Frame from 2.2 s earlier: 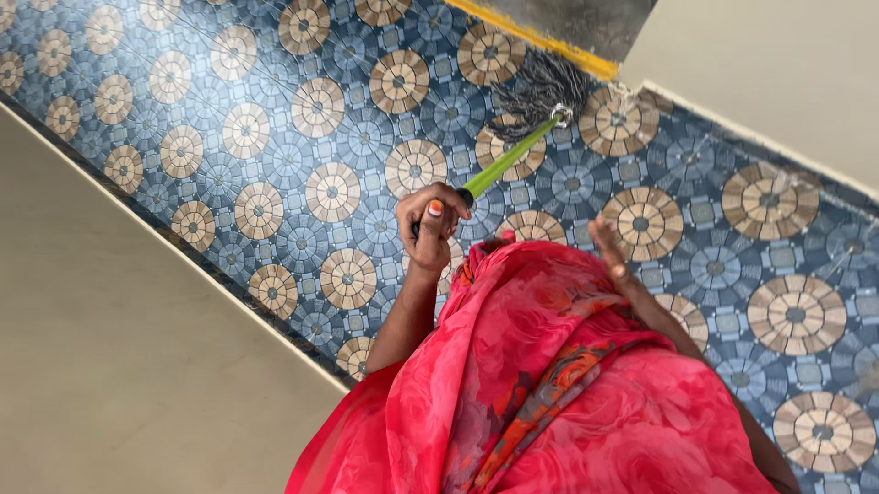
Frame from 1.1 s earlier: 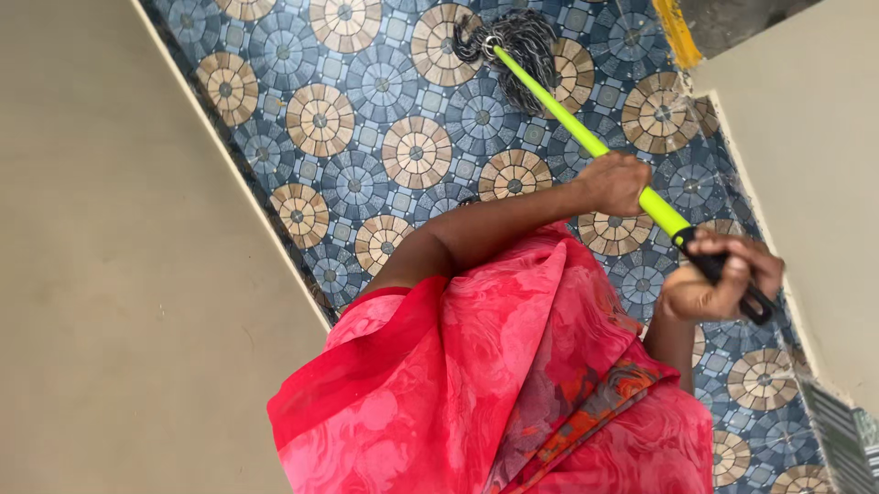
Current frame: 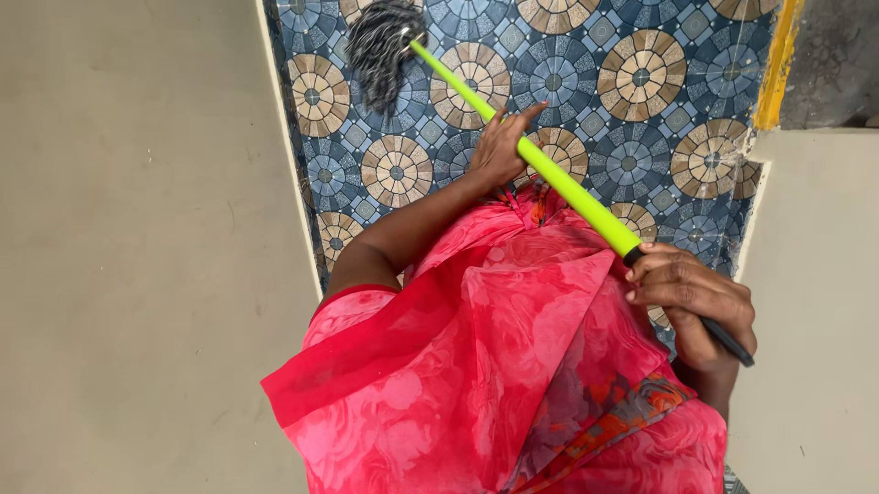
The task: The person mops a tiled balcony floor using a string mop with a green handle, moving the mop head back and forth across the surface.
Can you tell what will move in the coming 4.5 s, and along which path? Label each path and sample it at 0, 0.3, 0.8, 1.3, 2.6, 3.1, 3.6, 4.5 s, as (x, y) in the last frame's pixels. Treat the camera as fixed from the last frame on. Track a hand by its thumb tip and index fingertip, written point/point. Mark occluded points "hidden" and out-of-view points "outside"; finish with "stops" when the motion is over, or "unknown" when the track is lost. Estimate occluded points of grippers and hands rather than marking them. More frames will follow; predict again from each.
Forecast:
string mop with green handle: (529, 151) (655, 133) (718, 217) (516, 123) (661, 428) (518, 344) (421, 402) (680, 473)
left hand: (543, 145)/(543, 100) (644, 138)/(683, 93) (690, 222)/(695, 214) (542, 159)/(541, 151) (642, 394)/(642, 385) (520, 290)/(524, 281) (440, 352)/(440, 341) (666, 405)/(672, 397)
right hand: (654, 298)/(638, 293) (705, 273)/(687, 266) (850, 425)/(839, 407) (710, 275)/(690, 267) outside outside outside outside

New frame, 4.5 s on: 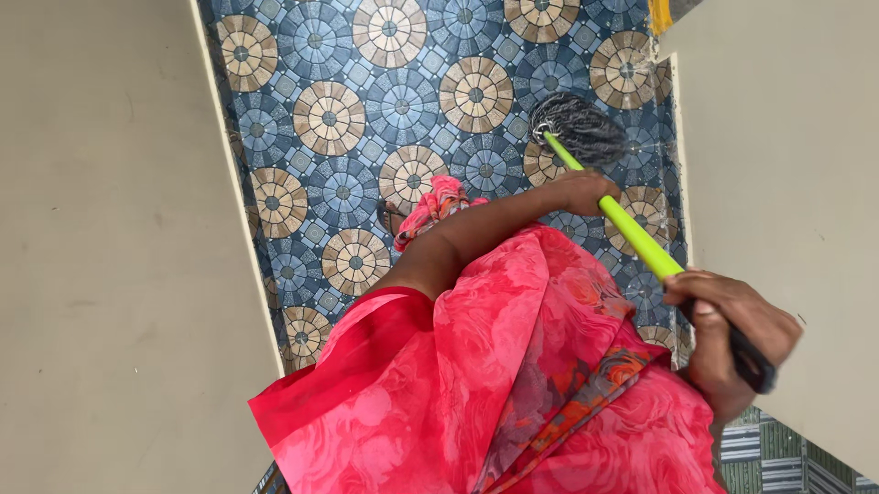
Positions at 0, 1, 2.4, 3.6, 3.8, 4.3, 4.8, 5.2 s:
string mop with green handle: (613, 210) (365, 198) outside outside outside outside outside outside
left hand: (606, 216)/(611, 206) (377, 183)/(370, 171) outside outside outside outside outside outside
right hand: (698, 301)/(682, 289) (451, 156)/(441, 166) (160, 19)/(145, 5) outside outside outside outside outside

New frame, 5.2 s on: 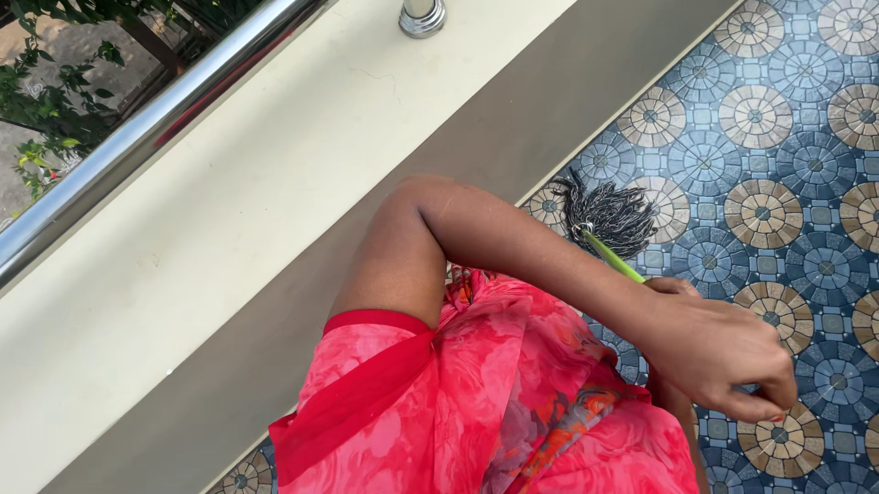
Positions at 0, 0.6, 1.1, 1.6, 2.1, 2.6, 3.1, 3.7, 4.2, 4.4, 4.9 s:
string mop with green handle: (615, 261) (614, 180) (594, 211) (621, 183) (652, 234) (627, 327) (612, 329) (597, 236) (561, 211) (616, 225) (709, 325)
left hand: (770, 416)/(742, 395) (565, 267)/(557, 261) (524, 320)/(524, 315) (548, 274)/(566, 278) (589, 262)/(613, 264) (577, 285)/(595, 288) (516, 295)/(529, 293) (490, 323)/(490, 312) (473, 320)/(469, 312) (513, 299)/(516, 290) (500, 281)/(508, 279)
right hand: (575, 252)/(582, 246) (550, 212)/(557, 210) (520, 263)/(527, 262) (565, 219)/(572, 224) (614, 245)/(624, 253) (581, 295)/(611, 293) (568, 309)/(593, 307) (543, 258)/(557, 246) (511, 232)/(523, 233) (567, 240)/(575, 242) (667, 312)/(673, 318)

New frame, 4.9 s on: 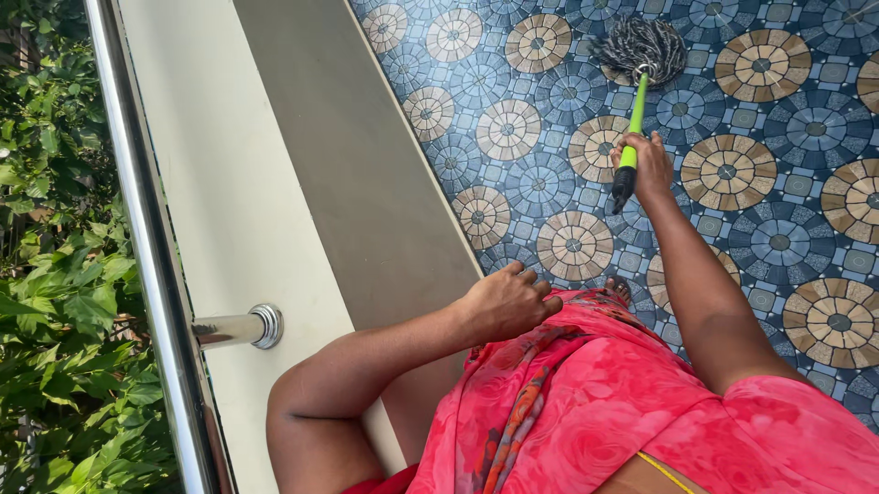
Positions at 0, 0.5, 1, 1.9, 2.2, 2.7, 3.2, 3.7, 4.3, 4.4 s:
string mop with green handle: (636, 121) (669, 217) (608, 239) (460, 220) (514, 237) (664, 240) (749, 171) outside outside outside
left hand: (539, 313)/(539, 304) (555, 278)/(575, 249) (518, 222)/(506, 194) (532, 293)/(521, 290) (593, 324)/(583, 334) (844, 326)/(854, 313) (782, 229)/(794, 234) (737, 224)/(759, 240) (704, 293)/(735, 319) (703, 319)/(732, 342)
right hand: (613, 154)/(621, 149) (588, 205)/(597, 207) (548, 216)/(560, 219) (491, 286)/(498, 276) (571, 304)/(567, 298) (738, 289)/(717, 273) (706, 241)/(709, 232) (736, 249)/(742, 224) (748, 303)/(769, 265) (734, 302)/(750, 264)

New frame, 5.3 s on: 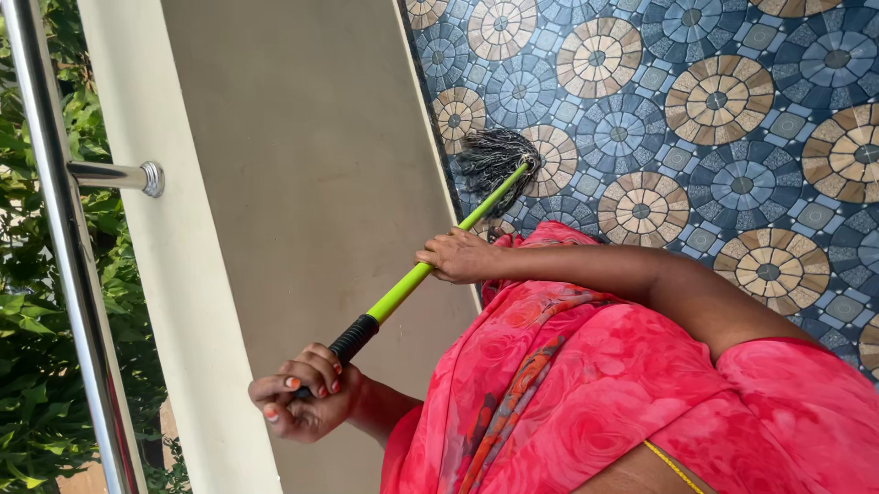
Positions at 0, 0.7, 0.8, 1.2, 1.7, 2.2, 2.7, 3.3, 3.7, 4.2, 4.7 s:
string mop with green handle: (446, 244) (639, 153) (685, 167) (686, 275) (488, 362) (477, 472) (741, 402) outside outside outside (654, 491)
left hand: (265, 409)/(289, 387) (444, 206)/(468, 218) (504, 212)/(521, 228) (464, 284)/(484, 297) outside outside (606, 479)/(635, 486) outside outside outside outside
right hand: (433, 274)/(423, 260) (585, 174)/(571, 155) (628, 189)/(619, 164) (596, 267)/(608, 241) (502, 354)/(478, 340) (504, 427)/(479, 410) (695, 384)/(684, 359) (667, 492)/(671, 467) outside outside (608, 461)/(598, 450)

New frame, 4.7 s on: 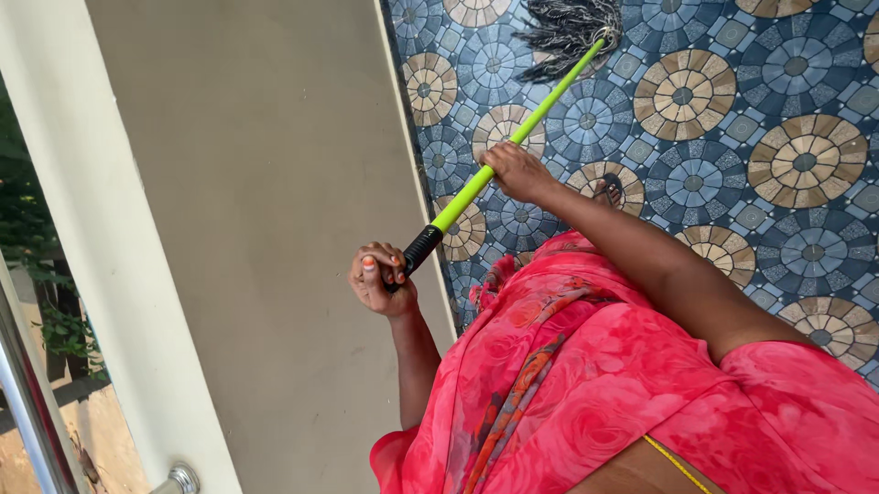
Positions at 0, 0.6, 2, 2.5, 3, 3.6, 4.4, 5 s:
string mop with green handle: (516, 139) (822, 119) outside (611, 44) (700, 251) (576, 182) (429, 53) (493, 295)
left hand: (366, 260)/(389, 266) (636, 91)/(631, 122) outside outside (586, 128)/(580, 153) (398, 1)/(410, 39) outside (428, 136)/(421, 157)
right hand: (493, 175)/(484, 161) (718, 145)/(727, 125) (436, 39)/(423, 3) (554, 71)/(562, 33) (635, 224)/(663, 212) (533, 149)/(559, 138) (403, 58)/(409, 22) (494, 236)/(505, 246)

